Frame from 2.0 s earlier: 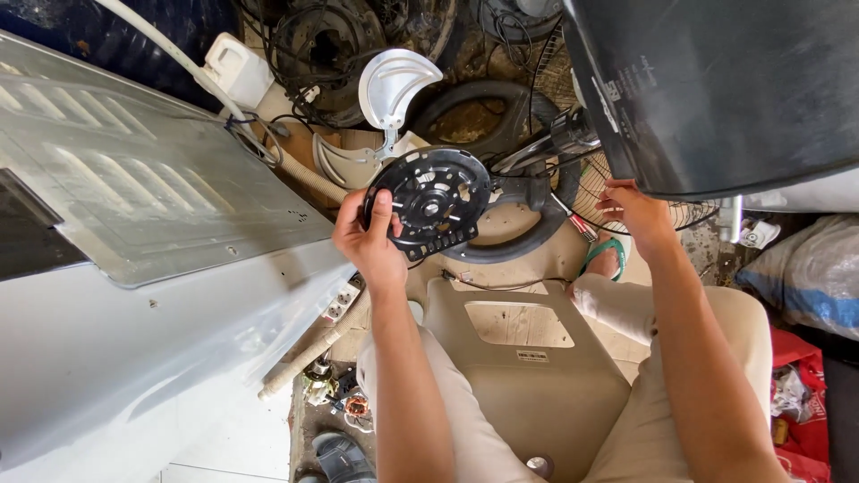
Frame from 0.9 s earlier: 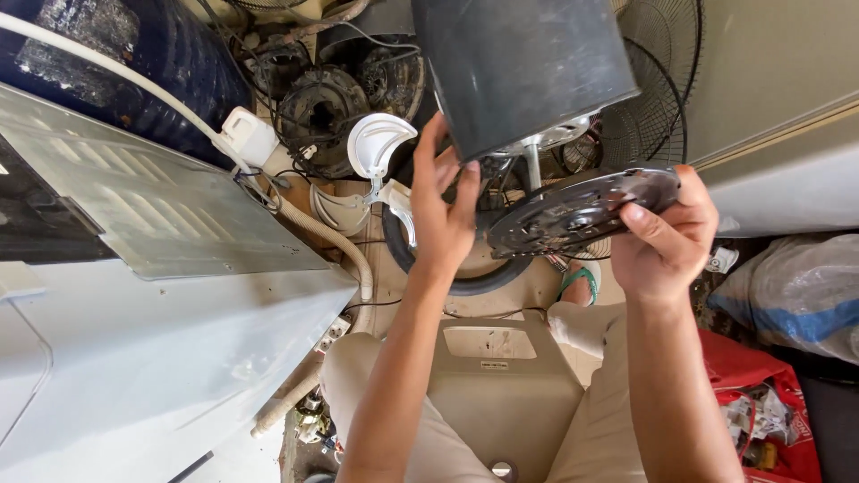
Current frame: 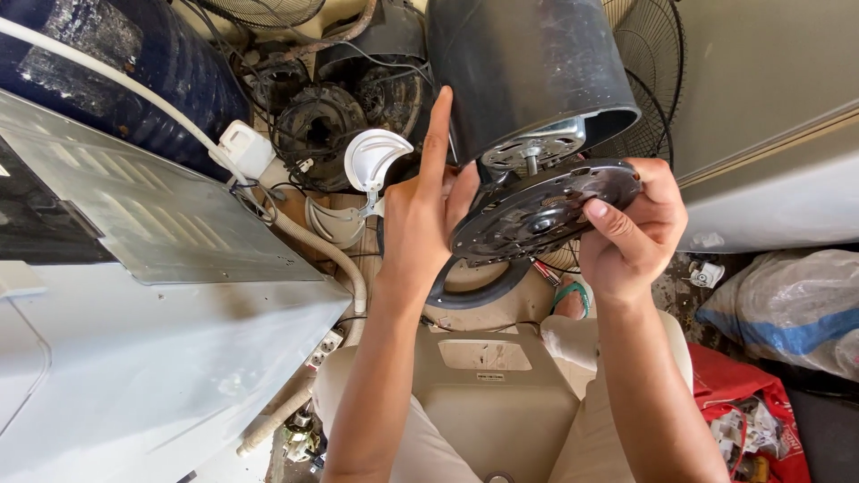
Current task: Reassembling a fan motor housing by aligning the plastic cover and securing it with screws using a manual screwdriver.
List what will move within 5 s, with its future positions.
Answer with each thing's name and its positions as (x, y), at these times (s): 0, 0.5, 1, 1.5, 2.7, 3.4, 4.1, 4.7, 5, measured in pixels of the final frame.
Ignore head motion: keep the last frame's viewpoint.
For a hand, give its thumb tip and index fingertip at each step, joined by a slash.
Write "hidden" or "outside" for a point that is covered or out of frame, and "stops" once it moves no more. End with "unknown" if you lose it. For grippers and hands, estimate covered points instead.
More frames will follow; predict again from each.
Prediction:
black round perforated cover plate: (545, 212) (557, 206) (586, 179) (596, 203) (544, 164) (536, 152) stops
left hand: (472, 165)/(440, 99) (437, 137)/(425, 70) (460, 152)/(442, 90) (458, 145)/(439, 73) (460, 151)/(437, 77) (462, 161)/(451, 122) (454, 166)/(442, 119) (461, 172)/(428, 125) (463, 176)/(430, 126)
right hand: (598, 205)/(615, 181) (611, 199)/(627, 174) (650, 192)/(673, 204) (657, 209)/(659, 177) (608, 158)/(631, 138) (608, 145)/(667, 119) (614, 141)/(634, 124) (602, 147)/(633, 91) (594, 150)/(635, 99)

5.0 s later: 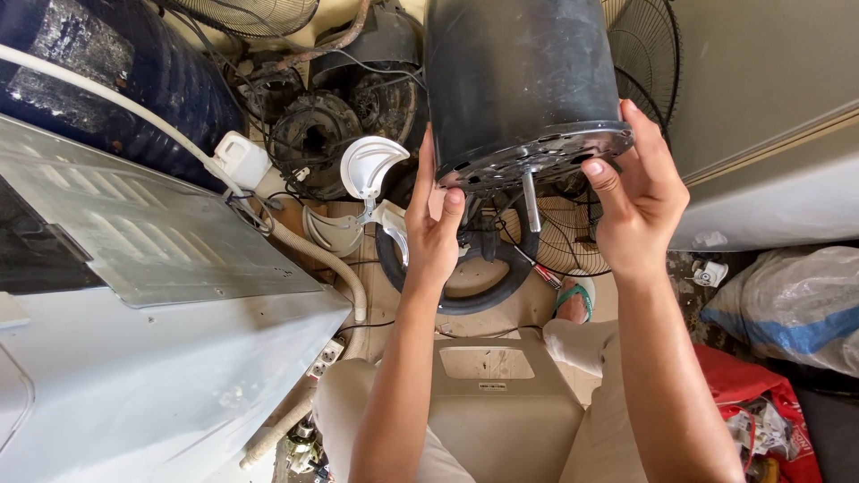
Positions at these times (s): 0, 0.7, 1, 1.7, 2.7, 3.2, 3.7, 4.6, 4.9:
left hand: (456, 190)/(421, 139) (475, 196)/(423, 141) (469, 196)/(427, 144) (477, 201)/(471, 170) (472, 198)/(457, 161) (470, 195)/(422, 144) (452, 190)/(427, 150) (444, 187)/(424, 138) (448, 187)/(425, 151)
right hand: (590, 161)/(631, 109) (585, 164)/(622, 109) (571, 169)/(610, 106) (566, 186)/(565, 170) (562, 188)/(571, 179) (580, 181)/(619, 138) (612, 156)/(626, 127) (586, 137)/(605, 70) (587, 137)/(605, 70)

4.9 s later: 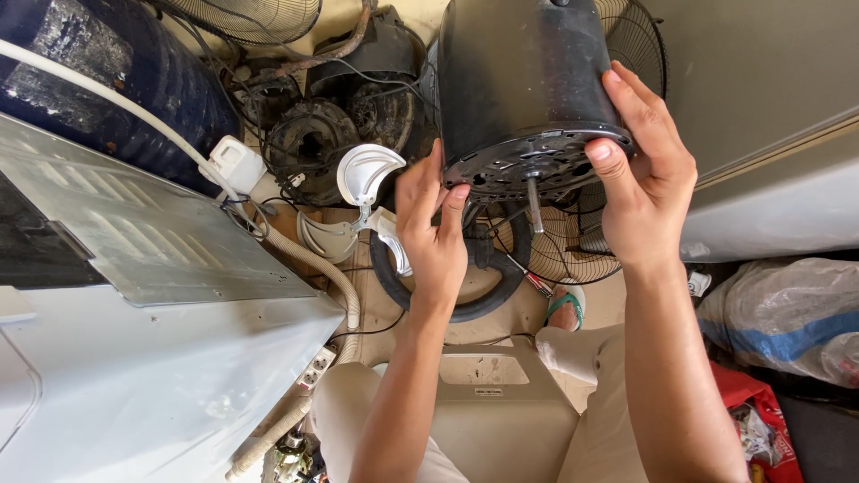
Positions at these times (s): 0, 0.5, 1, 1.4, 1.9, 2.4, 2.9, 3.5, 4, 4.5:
left hand: (455, 190)/(434, 155) (461, 196)/(448, 188) (453, 194)/(429, 153) (461, 191)/(426, 152) (461, 189)/(426, 148) (469, 187)/(425, 138) (472, 184)/(426, 137) (464, 187)/(424, 141) stops
right hand: (593, 142)/(608, 81) (610, 143)/(621, 83) (585, 187)/(634, 146) (600, 169)/(621, 146) (597, 167)/(617, 138) (574, 175)/(623, 124) (604, 182)/(627, 139) (594, 179)/(619, 142) (567, 177)/(614, 115) (572, 183)/(617, 124)

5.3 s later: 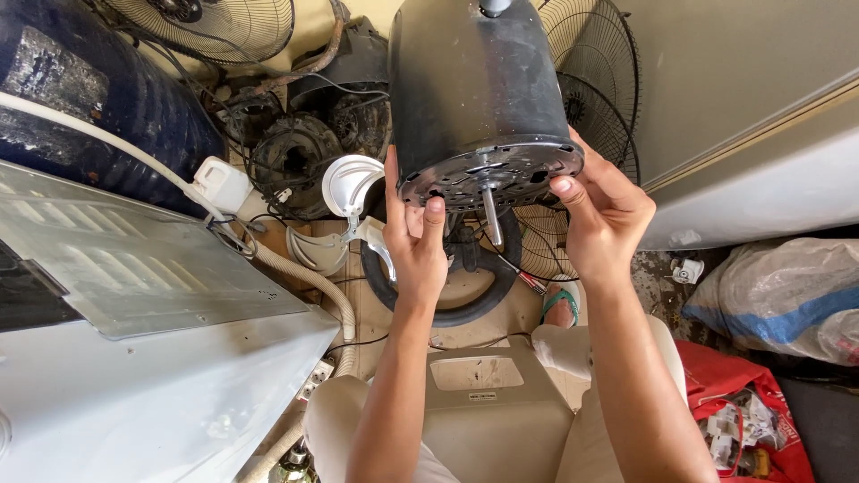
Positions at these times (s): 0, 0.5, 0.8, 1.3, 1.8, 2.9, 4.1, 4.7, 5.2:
black round perforated cover plate: (489, 174) (490, 173) (488, 176) (490, 176) (489, 175) (494, 184) (474, 196) (489, 195) (490, 194)
black fan motor housing with shaft: (478, 79) (479, 77) (479, 79) (482, 80) (478, 79) (485, 82) (468, 102) (476, 80) (478, 81)
left hand: (433, 197)/(386, 151) (421, 201)/(388, 157) (399, 199)/(383, 156) (401, 194)/(391, 156) (404, 194)/(388, 152) (429, 211)/(382, 148) (409, 212)/(380, 161) (402, 211)/(383, 160) (415, 201)/(400, 156)
right hand: (554, 173)/(569, 141) (547, 175)/(569, 145) (556, 186)/(581, 157) (570, 181)/(582, 154) (560, 178)/(577, 141) (499, 203)/(601, 141) (549, 189)/(561, 173) (564, 187)/(583, 157) (562, 180)/(581, 156)

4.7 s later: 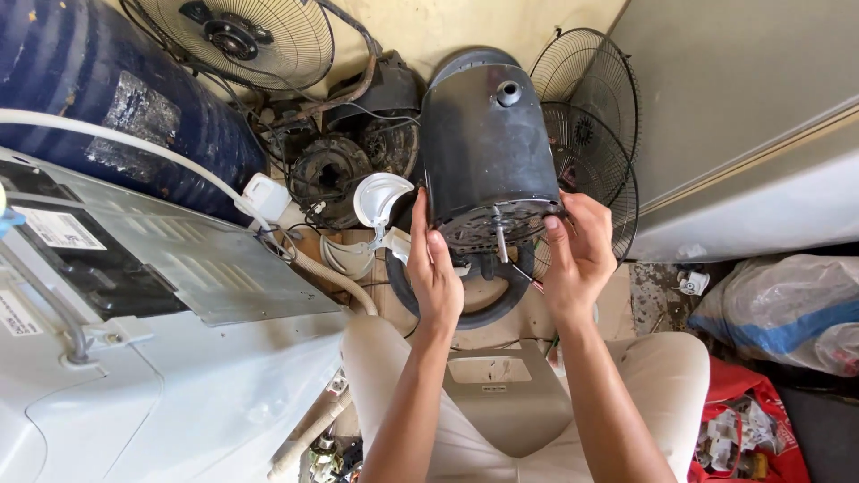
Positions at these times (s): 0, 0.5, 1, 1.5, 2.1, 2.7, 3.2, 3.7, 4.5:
left hand: (431, 235)/(417, 197) (441, 229)/(431, 196) (459, 226)/(442, 198) (413, 252)/(420, 202) (449, 225)/(422, 176) (445, 235)/(425, 185) (446, 236)/(421, 189) (451, 231)/(415, 180) (465, 217)/(408, 142)
right hand: (554, 219)/(567, 198) (552, 214)/(566, 197) (554, 214)/(569, 197) (552, 215)/(562, 202) (545, 219)/(567, 191) (521, 217)/(545, 193) (534, 204)/(546, 184) (540, 212)/(566, 176) (509, 234)/(562, 148)

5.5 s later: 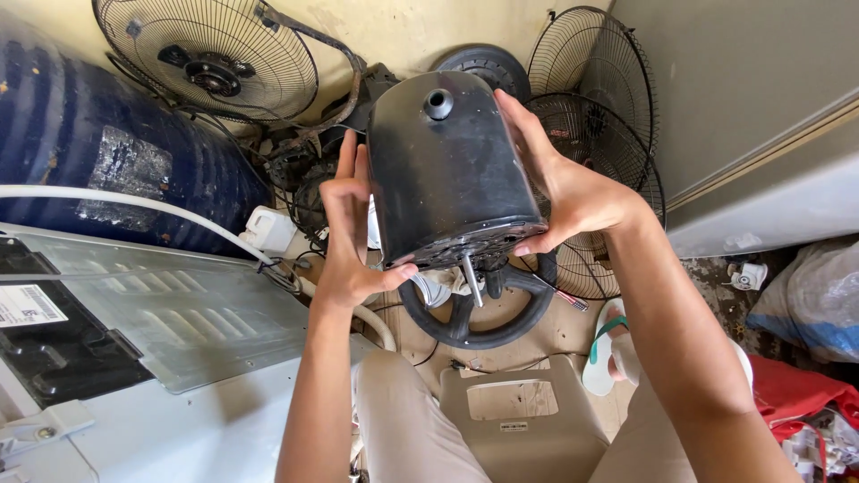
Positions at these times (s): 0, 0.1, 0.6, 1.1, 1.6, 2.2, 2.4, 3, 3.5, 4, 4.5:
black round perforated cover plate: (464, 247) (465, 244) (462, 245) (471, 250) (468, 243) (477, 240) (473, 241) (471, 234) (474, 241) (487, 243) (479, 240)
left hand: (413, 267)/(373, 189) (414, 264)/(365, 165) (406, 257)/(375, 129) (414, 275)/(374, 129) (426, 281)/(368, 136) (421, 272)/(373, 134) (423, 272)/(374, 134) (413, 251)/(375, 129) (410, 262)/(378, 131) (434, 291)/(370, 146) (420, 270)/(379, 134)
right hand: (516, 258)/(500, 95) (515, 258)/(503, 95) (521, 255)/(499, 93) (541, 247)/(528, 139) (588, 226)/(534, 185) (548, 259)/(533, 236) (534, 256)/(526, 238) (504, 243)/(517, 264) (492, 260)/(480, 223) (505, 255)/(490, 210) (503, 258)/(499, 194)

